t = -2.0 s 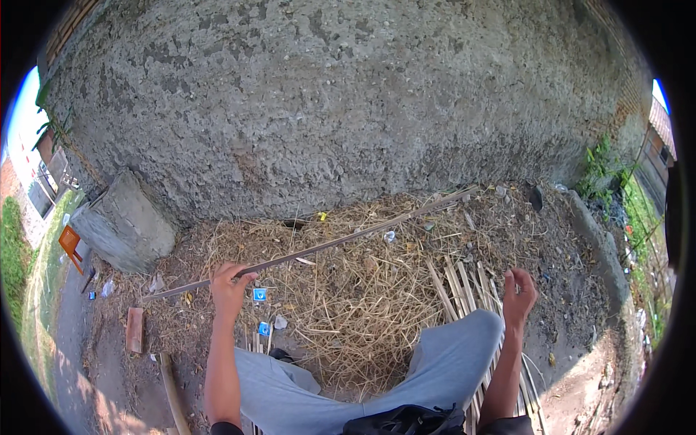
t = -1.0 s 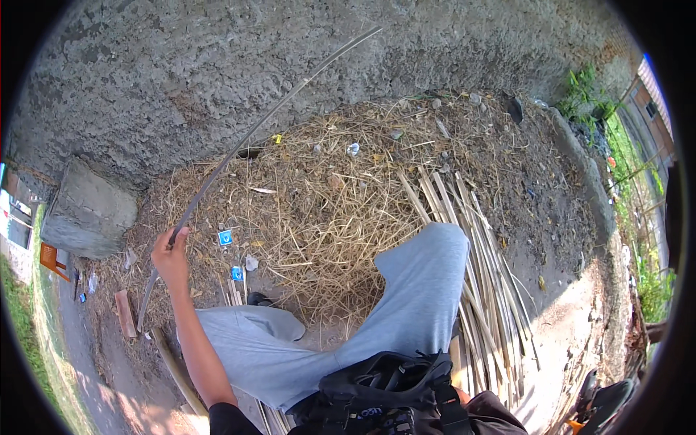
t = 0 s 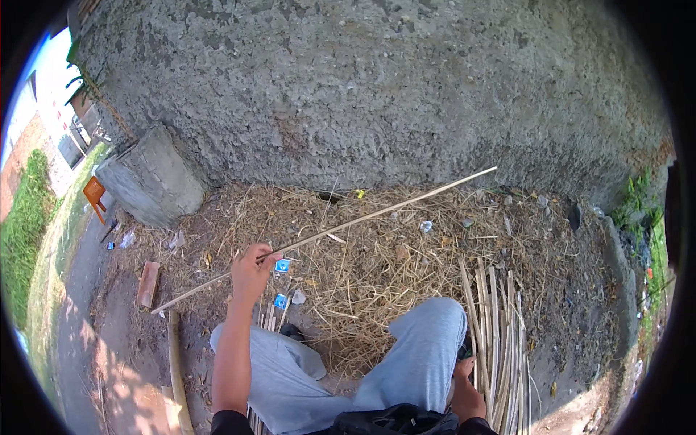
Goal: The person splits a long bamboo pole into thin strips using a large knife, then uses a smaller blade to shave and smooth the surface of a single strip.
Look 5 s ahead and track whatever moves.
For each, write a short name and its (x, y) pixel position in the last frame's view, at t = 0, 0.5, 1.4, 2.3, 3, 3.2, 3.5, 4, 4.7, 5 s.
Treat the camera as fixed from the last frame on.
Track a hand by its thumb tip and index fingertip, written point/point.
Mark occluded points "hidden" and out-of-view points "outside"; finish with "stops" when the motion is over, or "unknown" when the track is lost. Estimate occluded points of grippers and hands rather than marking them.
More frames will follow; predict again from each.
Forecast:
long thin bamboo strip: (324, 233) (294, 251) (368, 241) (436, 250) (413, 254) (414, 255) (416, 253) (423, 251) (476, 234) (496, 266)
green utility knife: hidden hidden (453, 263) (501, 266) (494, 266) (497, 268) (496, 259) (493, 258) (530, 266) (556, 284)
left hand: (282, 253)/(270, 250) (284, 255)/(277, 250) (326, 250)/(321, 254) (364, 261)/(359, 238) (348, 255)/(353, 250) (360, 260)/(362, 255) (357, 262)/(361, 260) (357, 260)/(364, 256) (280, 227)/(278, 226) (254, 226)/(253, 226)
right hand: (463, 361)/(481, 353) (467, 381)/(469, 382) (449, 238)/(449, 230) (503, 243)/(498, 242) (501, 244)/(490, 244) (504, 245)/(494, 245) (499, 236)/(490, 233) (495, 237)/(490, 233) (539, 245)/(536, 239) (567, 268)/(567, 261)

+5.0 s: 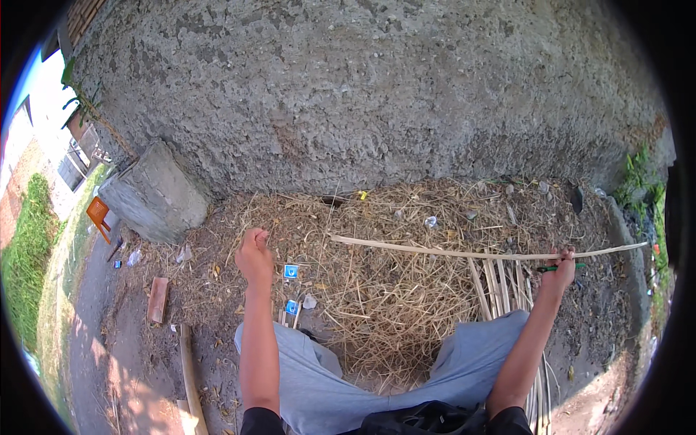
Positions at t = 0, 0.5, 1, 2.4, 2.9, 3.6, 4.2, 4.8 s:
long thin bamboo strip: (500, 257) (511, 249) (486, 269) (472, 258) (454, 256) (465, 255) (450, 259) (428, 265)
green utility knife: (561, 268) (572, 284) (559, 267) (539, 261) (525, 261) (500, 265) (476, 267) (481, 269)
left hand: (260, 233)/(259, 233) (218, 240)/(217, 241) (366, 284)/(356, 248) (351, 269)/(346, 242) (329, 254)/(332, 252) (374, 283)/(370, 265) (326, 245)/(324, 233) (358, 280)/(357, 273)
right hand: (571, 252)/(570, 245) (588, 277)/(587, 271) (572, 251)/(569, 240) (551, 244)/(547, 236) (539, 246)/(536, 238) (523, 245)/(509, 250) (498, 247)/(485, 252) (485, 243)/(479, 245)

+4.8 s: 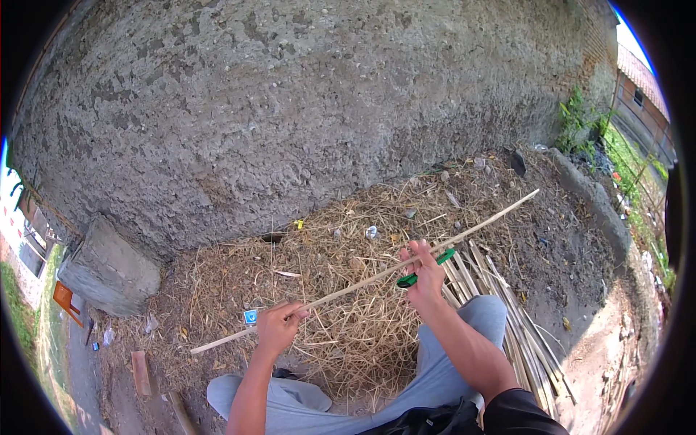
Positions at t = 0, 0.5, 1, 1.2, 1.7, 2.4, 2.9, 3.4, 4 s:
long thin bamboo strip: (370, 281) (360, 267) (356, 271) (354, 274) (307, 245) (332, 277) (335, 278) (310, 280) (285, 253)
green utility knife: (426, 269) (424, 263) (421, 260) (419, 260) (367, 293) (421, 253) (406, 259) (363, 293) (365, 289)
left hand: (305, 314)/(302, 306) (293, 311)/(289, 306) (292, 312)/(287, 306) (291, 314)/(285, 308) (271, 303)/(267, 302) (280, 317)/(273, 312) (280, 316)/(274, 313) (275, 313)/(271, 310) (252, 304)/(251, 307)
right hand: (422, 243)/(419, 245) (409, 242)/(412, 238) (405, 244)/(401, 250) (405, 245)/(399, 252) (353, 294)/(355, 296) (408, 235)/(403, 237) (386, 247)/(383, 251) (343, 301)/(345, 305) (351, 295)/(360, 292)

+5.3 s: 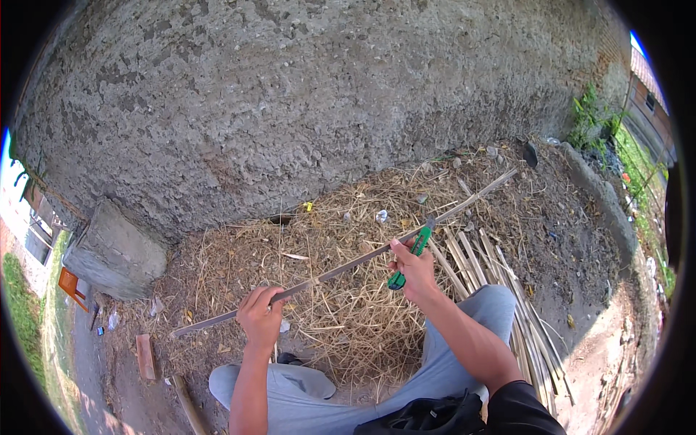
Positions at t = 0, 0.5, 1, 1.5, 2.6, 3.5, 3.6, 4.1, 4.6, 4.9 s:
long thin bamboo strip: (343, 269) (354, 264) (370, 281) (343, 289) (353, 281) (340, 283) (339, 279) (333, 283) (339, 279) (341, 275)
green utility knife: (412, 256) (416, 249) (391, 270) (378, 265) (378, 274) (348, 309) stops
left hand: (283, 298)/(280, 293) (283, 303)/(280, 296) (318, 356)/(318, 338) (341, 316)/(352, 313) (338, 319)/(343, 324) (332, 318)/(343, 324) (331, 318)/(343, 324) stops
right hand: (394, 241)/(398, 247) (397, 236)/(399, 243) (370, 258)/(378, 270) (372, 266)/(374, 268) (365, 277)/(367, 270) (355, 315)/(349, 301) stops

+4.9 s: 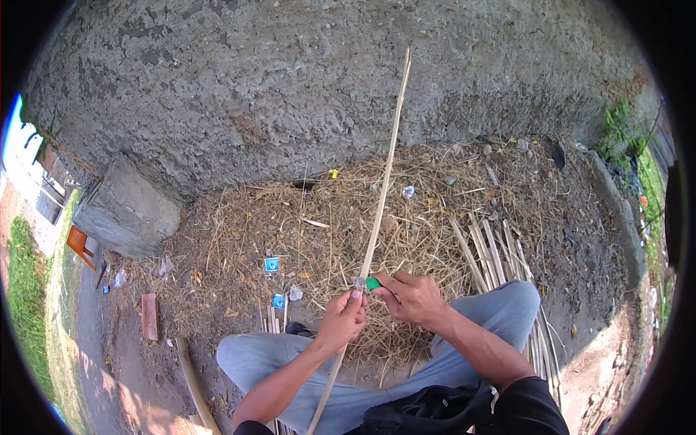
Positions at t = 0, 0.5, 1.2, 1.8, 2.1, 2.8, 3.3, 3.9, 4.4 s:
long thin bamboo strip: (371, 248) (367, 245) (374, 238) (374, 240) (380, 246) (370, 276) (340, 294) (319, 252) (387, 283)
green utility knife: (374, 284) (372, 277) (378, 282) (379, 274) (389, 256) (401, 233) (447, 215) (413, 258) (467, 223)
left hand: (359, 292)/(364, 306) (357, 288)/(362, 302) (361, 294)/(368, 309) (361, 292)/(370, 306) (361, 306)/(364, 323) (319, 376)/(322, 390) (261, 417)/(260, 413) (247, 377)/(251, 381) (258, 398)/(262, 404)
right hand: (379, 292)/(376, 276) (376, 285)/(377, 270) (382, 291)/(381, 275) (383, 281)/(385, 268) (395, 262)/(396, 250) (409, 232)/(412, 224) (448, 218)/(449, 224) (393, 256)/(392, 254) (456, 200)/(445, 208)

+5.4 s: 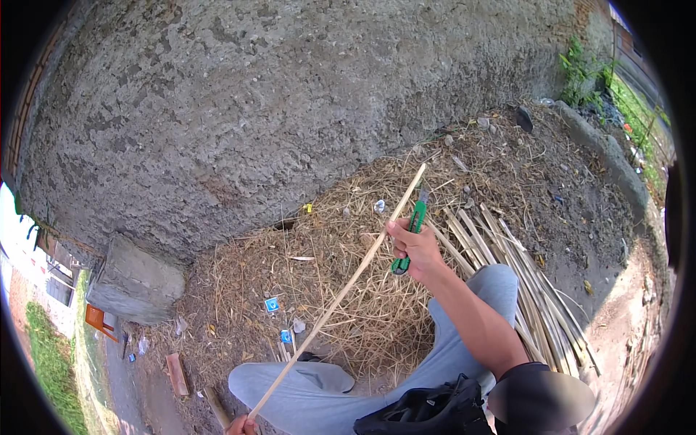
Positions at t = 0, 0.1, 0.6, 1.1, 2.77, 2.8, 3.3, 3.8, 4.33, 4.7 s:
long thin bamboo strip: (339, 299) (338, 299) (336, 303) (340, 301) (354, 295) (354, 295) (363, 293) (364, 293) (362, 292) (362, 298)
left hand: (248, 421)/(251, 421) (245, 422)/(249, 422) (244, 423)/(248, 422) (252, 423)/(257, 426) (272, 429)/(277, 433) (271, 428)/(278, 433) (274, 425)/(280, 431) (277, 424)/(283, 429) stops
right hand: (390, 223)/(393, 227) (387, 228)/(391, 232) (383, 231)/(396, 239) (392, 225)/(401, 235) (402, 220)/(395, 236) (402, 221)/(396, 236) (416, 216)/(405, 231) (407, 219)/(403, 236) stops

